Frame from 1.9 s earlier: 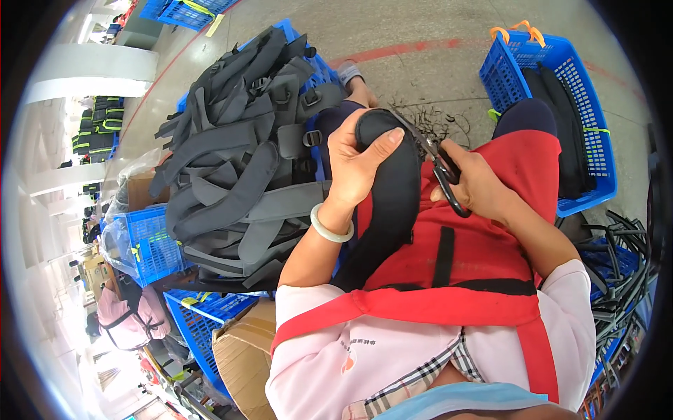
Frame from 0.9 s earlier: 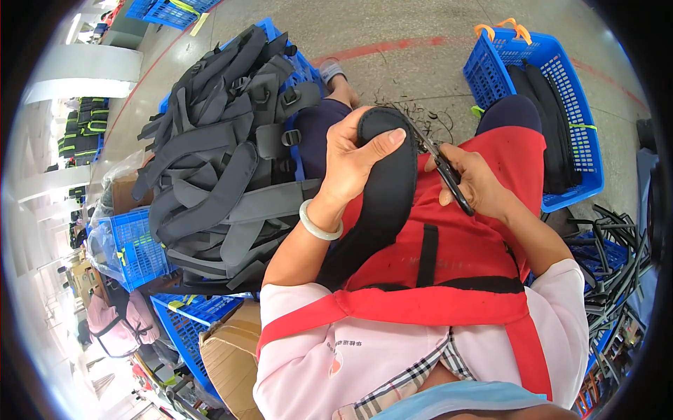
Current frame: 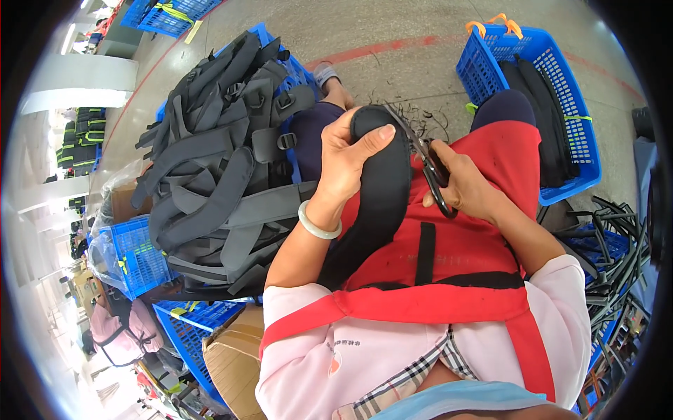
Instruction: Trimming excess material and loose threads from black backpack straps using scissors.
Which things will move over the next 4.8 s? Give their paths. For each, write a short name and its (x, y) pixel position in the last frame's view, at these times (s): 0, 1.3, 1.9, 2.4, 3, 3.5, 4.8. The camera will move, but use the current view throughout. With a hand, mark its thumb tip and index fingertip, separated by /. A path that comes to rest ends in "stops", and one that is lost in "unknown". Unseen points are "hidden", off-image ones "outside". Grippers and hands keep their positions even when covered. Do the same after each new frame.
black-handled metal scissors: (424, 154) (412, 156) (425, 155) (464, 138) (475, 137) (486, 131) (566, 57)
black padded backpack strap: (383, 197) (379, 200) (381, 198) (394, 200) (397, 201) (400, 210) (423, 175)
left hand: (390, 130)/(388, 123) (377, 128)/(372, 125) (383, 128)/(380, 120) (425, 144)/(420, 127) (430, 142)/(428, 131) (447, 153)/(443, 146) (445, 268)/(451, 258)
right hand: (417, 208)/(430, 160) (408, 211)/(422, 165) (417, 194)/(433, 172) (468, 185)/(478, 147) (478, 177)/(488, 141) (497, 167)/(506, 129) (538, 93)/(521, 79)

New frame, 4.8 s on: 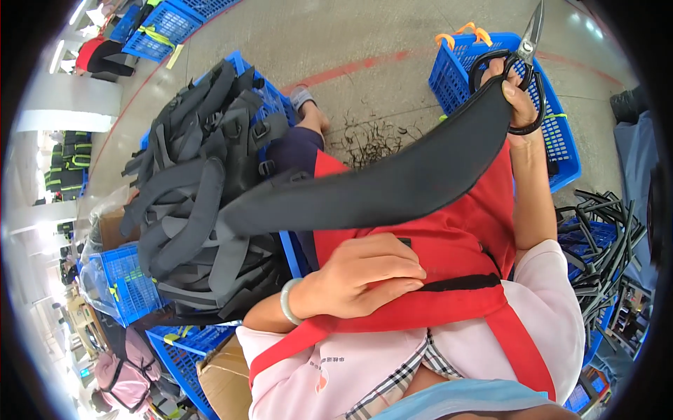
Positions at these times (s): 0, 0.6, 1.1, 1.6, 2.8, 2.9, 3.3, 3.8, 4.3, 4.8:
black-handled metal scissors: (525, 58) (428, 140) (444, 137) (425, 146) (385, 167) (391, 160) (381, 168) stops
black padded backpack strap: (389, 192) (280, 139) (286, 135) (278, 144) (263, 138) (269, 136) (269, 138) (277, 142) (276, 145) (293, 143)
left hand: (414, 279)/(418, 269) (341, 161)/(331, 148) (302, 154)/(297, 141) (325, 156)/(317, 137) (330, 172)/(325, 153) (330, 171)/(324, 152) (341, 172)/(329, 153) (340, 176)/(328, 158) (341, 177)/(330, 160) (335, 169)/(331, 154)
right hand: (497, 99)/(481, 87) (405, 176)/(409, 160) (420, 166)/(426, 150) (407, 179)/(415, 163) (405, 205)/(398, 163) (406, 200)/(401, 158) (397, 200)/(393, 164) (408, 202)/(398, 161) (395, 192)/(397, 171) (395, 195)/(397, 165)

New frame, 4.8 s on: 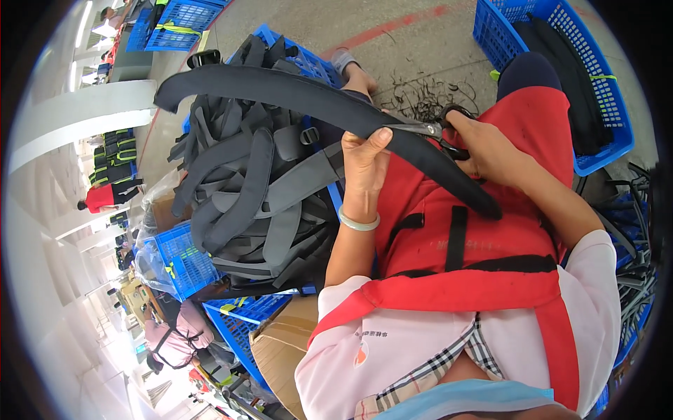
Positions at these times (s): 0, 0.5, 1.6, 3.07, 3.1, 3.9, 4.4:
black-handled metal scissors: (435, 131) (437, 136) (436, 136) (438, 134) (437, 133) (432, 127) (421, 127)
black padded backpack strap: (336, 108) (345, 117) (379, 135) (388, 141) (387, 141) (394, 143) (399, 147)
left hand: (385, 132)/(379, 117) (387, 141)/(379, 122) (399, 143)/(387, 127) (382, 136)/(376, 123) (382, 134)/(376, 121) (373, 131)/(365, 116) (379, 135)/(367, 120)
right hand: (452, 159)/(452, 127) (453, 160)/(456, 135) (454, 172)/(452, 135) (454, 164)/(454, 132) (454, 164)/(454, 131) (449, 154)/(449, 129) (442, 161)/(438, 125)

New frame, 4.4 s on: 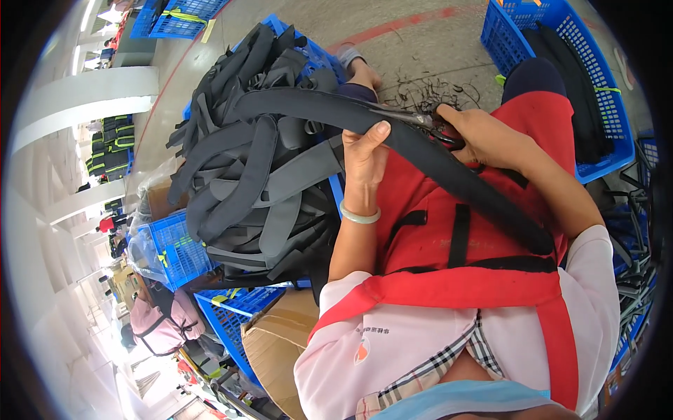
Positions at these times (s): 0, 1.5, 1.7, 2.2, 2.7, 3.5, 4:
black-handled metal scissors: (427, 122) (428, 112) (424, 114) (421, 108) (407, 100) (435, 78) (575, 44)
black padded backpack strap: (405, 140) (414, 145) (414, 144) (418, 142) (417, 146) (423, 129) (531, 37)
left hand: (386, 127)/(374, 111) (377, 120)/(370, 107) (377, 121)/(370, 106) (384, 116)/(374, 102) (363, 108)/(353, 95) (385, 87)/(382, 78) (464, 105)/(470, 106)
right hand: (447, 157)/(444, 121) (454, 151)/(442, 107) (448, 146)/(441, 112) (441, 135)/(439, 113) (431, 128)/(419, 90) (439, 116)/(443, 102) (556, 28)/(553, 28)

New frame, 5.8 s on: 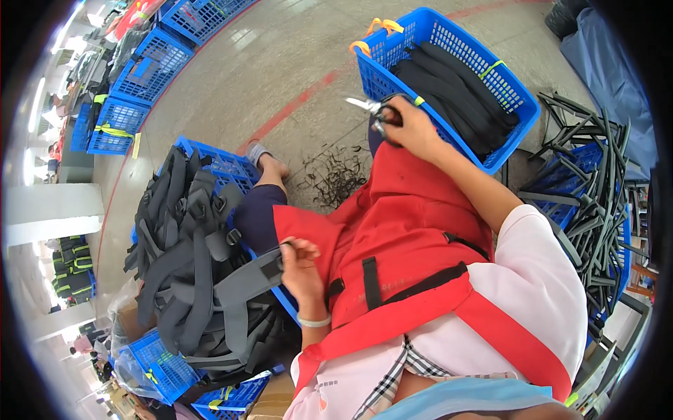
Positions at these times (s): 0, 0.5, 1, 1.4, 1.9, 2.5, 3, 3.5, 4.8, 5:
black-handled metal scissors: (377, 110) (327, 223) (437, 116) (371, 148) (348, 155) (336, 143) (327, 153) (328, 163) (344, 206) (344, 206)
dark padded backpack strap: (242, 286) (267, 263) (305, 219) (258, 187) (323, 178) (285, 177) (250, 164) (245, 191) (242, 205) (249, 204)
left hand: (284, 248)/(293, 240) (363, 253)/(348, 227) (309, 220)/(316, 189) (265, 211)/(242, 156) (324, 170)/(327, 161) (284, 175)/(281, 168) (312, 189)/(304, 178) (302, 202)/(290, 194) (300, 217)/(288, 210) (304, 217)/(292, 210)
right hand: (384, 126)/(389, 117) (335, 248)/(335, 220) (428, 151)/(422, 129) (370, 180)/(370, 170) (345, 179)/(347, 174) (331, 182)/(338, 172) (316, 185)/(324, 173) (328, 193)/(328, 180) (365, 242)/(362, 204) (360, 243)/(361, 205)

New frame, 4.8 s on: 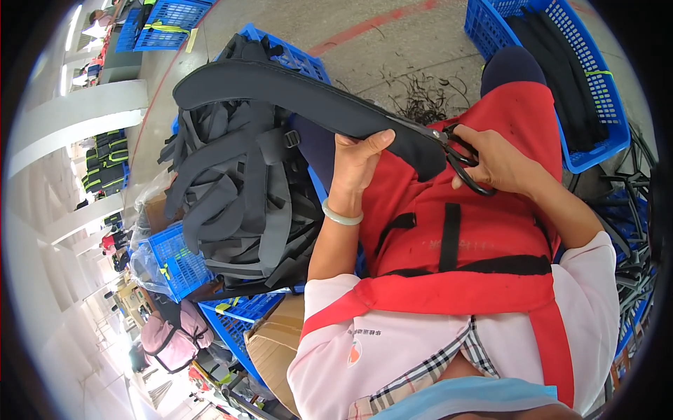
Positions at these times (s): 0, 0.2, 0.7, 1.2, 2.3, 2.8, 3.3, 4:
dark padded backpack strap: (321, 102) (330, 102) (319, 100) (334, 106) (333, 108) (334, 106) (339, 106) (337, 111)
left hand: (392, 134)/(380, 122) (396, 136)/(384, 124) (402, 146)/(393, 129) (398, 142)/(389, 126) (381, 134)/(376, 118) (378, 136)/(373, 116) (398, 146)/(390, 126) (381, 137)/(375, 117)
right hand: (454, 189)/(461, 145) (447, 188)/(458, 146) (447, 189)/(451, 136) (449, 171)/(458, 137) (457, 194)/(457, 135) (458, 198)/(456, 144) (451, 195)/(454, 139) (451, 176)/(455, 145)

